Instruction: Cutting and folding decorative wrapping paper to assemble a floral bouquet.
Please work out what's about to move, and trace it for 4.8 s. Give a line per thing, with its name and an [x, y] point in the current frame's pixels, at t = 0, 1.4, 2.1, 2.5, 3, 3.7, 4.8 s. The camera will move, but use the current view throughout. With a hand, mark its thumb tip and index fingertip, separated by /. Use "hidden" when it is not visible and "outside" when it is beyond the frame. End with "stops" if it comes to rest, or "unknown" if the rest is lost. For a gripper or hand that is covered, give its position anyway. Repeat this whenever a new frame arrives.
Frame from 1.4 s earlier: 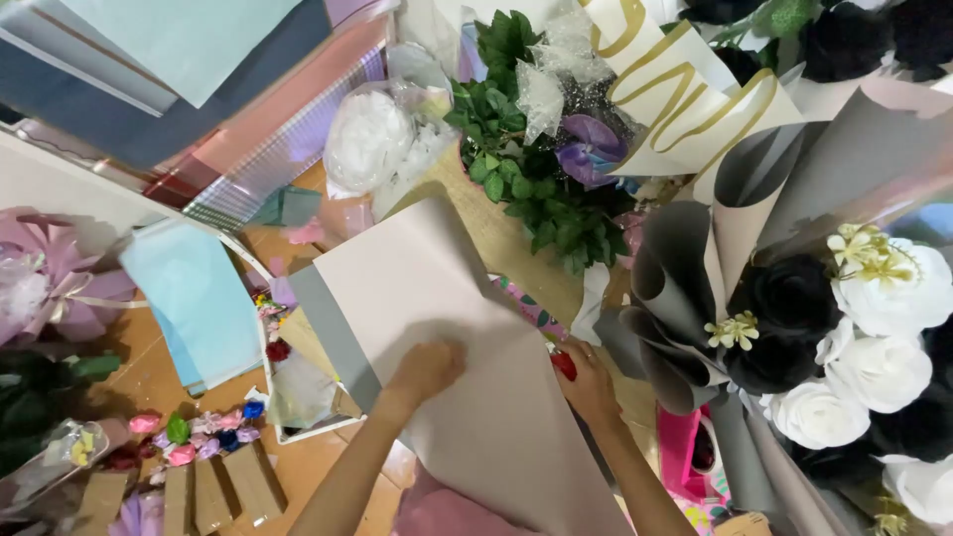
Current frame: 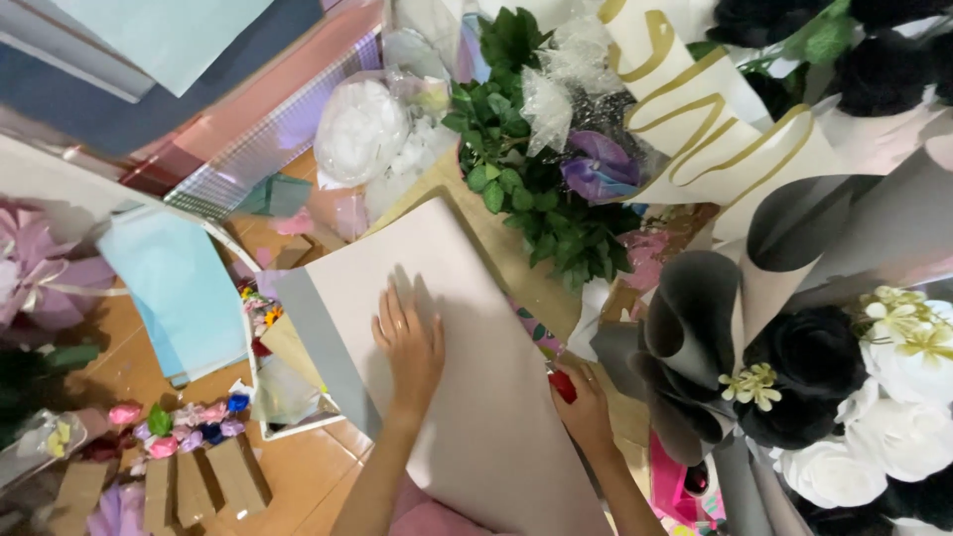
pink and gray wrapping paper: [447, 365] [447, 389] [443, 386] [447, 380] [450, 383] [461, 399] [388, 467]
red utility knife: [561, 384] [567, 377] [536, 309] [515, 268] [516, 242] [614, 447] [622, 475]
left hand: [436, 317]/[411, 291] [445, 409]/[417, 378] [443, 406]/[417, 376] [444, 406]/[418, 377] [444, 408]/[418, 379] [447, 474]/[413, 444] outside
right hand: [550, 384]/[555, 365] [554, 376]/[559, 357] [526, 313]/[532, 293] [506, 271]/[510, 251] [505, 251]/[518, 228] [612, 458]/[619, 436] [588, 442]/[578, 435]

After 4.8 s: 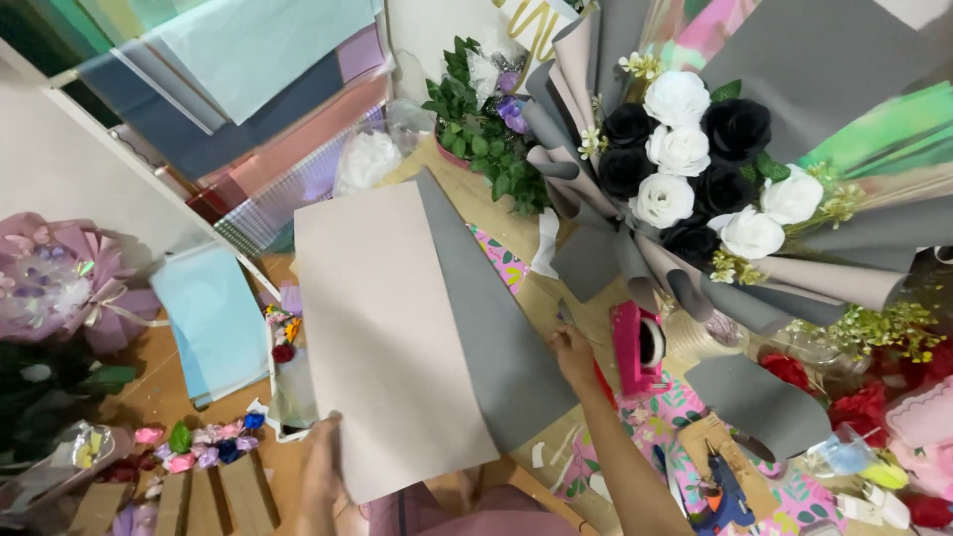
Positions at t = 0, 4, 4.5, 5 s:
pink and gray wrapping paper: [387, 339] hidden hidden [463, 498]
gray wrapping paper with pink edge: [494, 320] outside outside outside
red utility knife: [590, 362] hidden hidden [566, 304]
right hand: [557, 335]/[549, 336] outside outside outside

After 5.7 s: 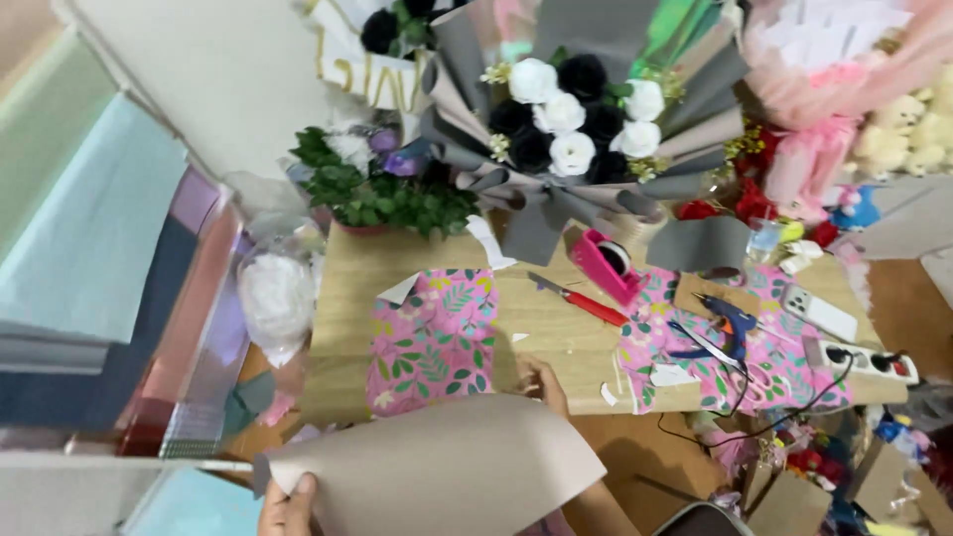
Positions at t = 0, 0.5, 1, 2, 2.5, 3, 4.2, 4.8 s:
pink and gray wrapping paper: [439, 465] [446, 387] [478, 315] [484, 335] [490, 339] stops
left hand: [310, 479]/[303, 448] [338, 328]/[332, 309] [417, 259]/[423, 261] [447, 416]/[448, 420] [466, 412]/[469, 409] [464, 415]/[476, 416] stops
right hand: [521, 390]/[523, 358] [523, 401]/[509, 360] [554, 309]/[547, 315] [576, 327]/[549, 303] [555, 368]/[527, 366] [562, 378]/[527, 358] [537, 324]/[531, 295] [539, 326]/[533, 297]

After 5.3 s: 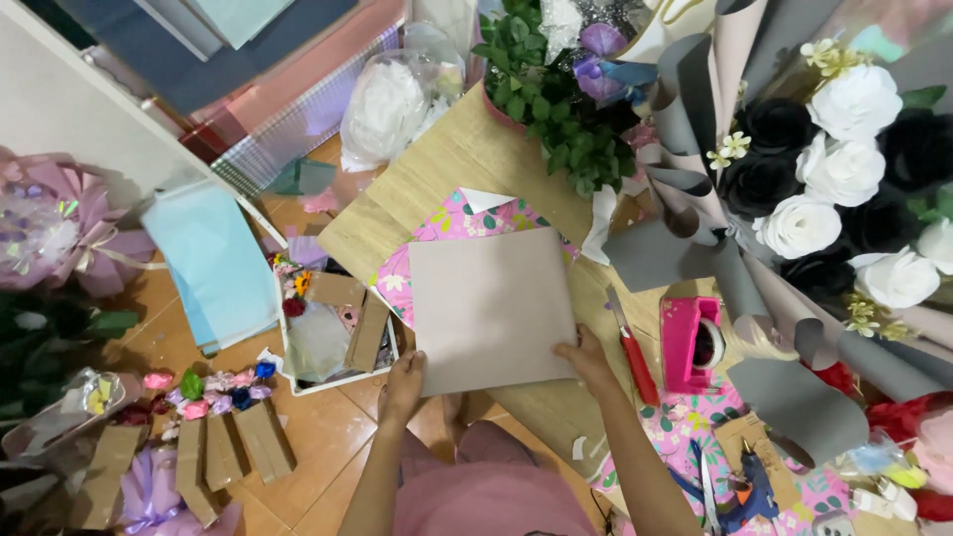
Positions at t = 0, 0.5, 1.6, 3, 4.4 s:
red utility knife: [631, 348] [631, 348] [631, 348] [631, 348] [574, 409]
left hand: [420, 346]/[420, 350] [422, 331]/[417, 333] [471, 345]/[458, 308] [448, 347]/[441, 319] [505, 368]/[507, 316]
right hand: [550, 349]/[561, 328] [550, 352]/[561, 337] [550, 354]/[561, 338] [552, 344]/[565, 325] [561, 406]/[569, 388]

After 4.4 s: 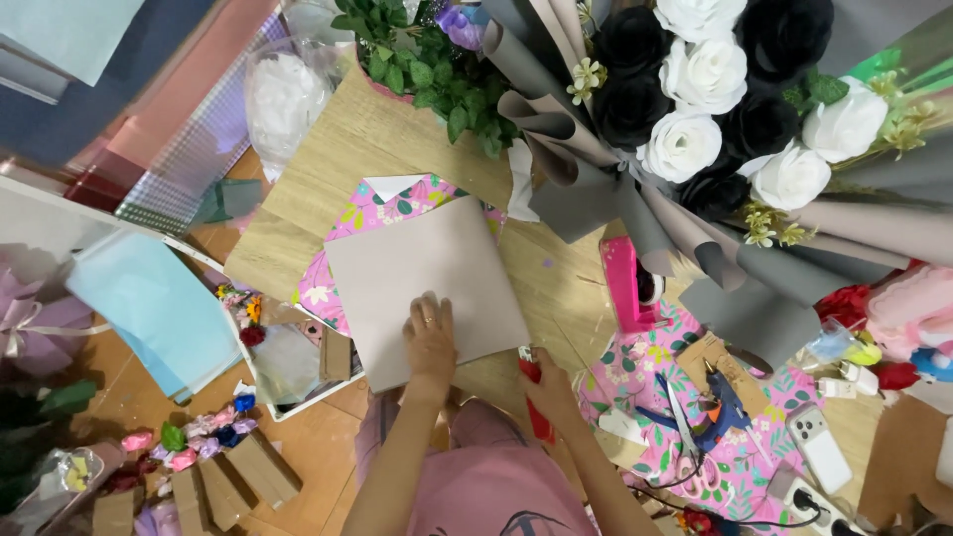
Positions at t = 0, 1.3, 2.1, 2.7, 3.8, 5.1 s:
red utility knife: [532, 377] [550, 363] [542, 322] [520, 230] [578, 315] [578, 315]
left hand: [454, 354]/[443, 301] [435, 339]/[473, 288] [440, 347]/[469, 286] [434, 346]/[462, 284] [434, 346]/[436, 321] [351, 352]/[360, 346]
right hand: [518, 377]/[523, 357] [541, 367]/[542, 351] [531, 329]/[538, 314] [508, 229]/[520, 219] [488, 326]/[528, 300] [528, 351]/[528, 347]

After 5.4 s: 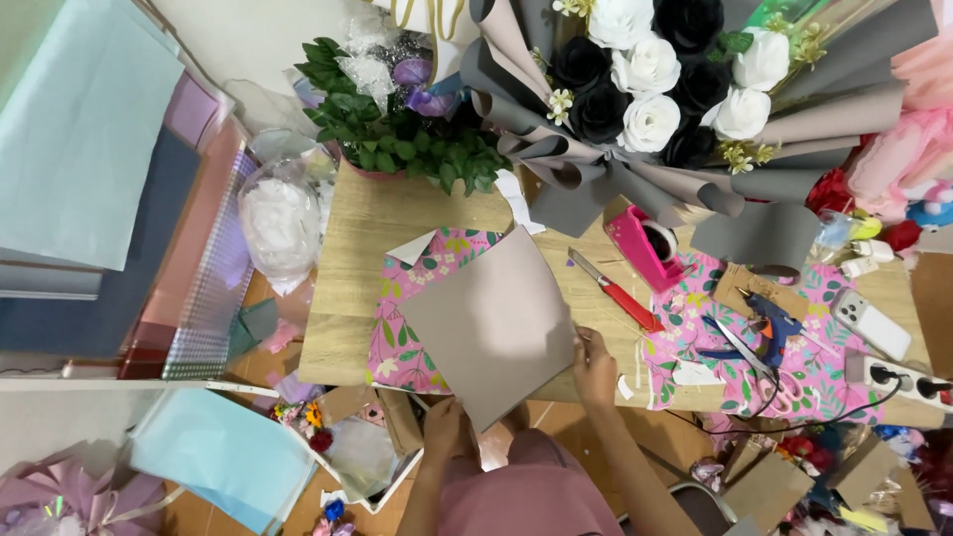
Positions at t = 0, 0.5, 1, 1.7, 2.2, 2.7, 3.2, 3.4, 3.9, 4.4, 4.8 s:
pink and gray wrapping paper: [488, 328] [474, 336] [469, 339] [488, 364] [486, 350] [490, 365] [507, 358] [514, 357] [516, 365] [515, 373] [525, 378]
left hand: [458, 400]/[465, 413] [470, 395]/[475, 394] [465, 387]/[472, 391] [468, 408]/[478, 412] [450, 372]/[452, 355] [448, 373]/[458, 377] [462, 373]/[466, 354] [471, 370]/[459, 335] [473, 365]/[490, 362] [487, 369]/[492, 354] [494, 378]/[498, 358]
right hand: [579, 340]/[580, 330] [493, 396]/[484, 381] [476, 407]/[468, 393] [502, 365]/[496, 356] [497, 368]/[494, 340] [496, 376]/[509, 346] [502, 375]/[506, 344] [509, 378]/[512, 345] [531, 375]/[528, 340] [517, 374]/[510, 348] [523, 380]/[521, 361]

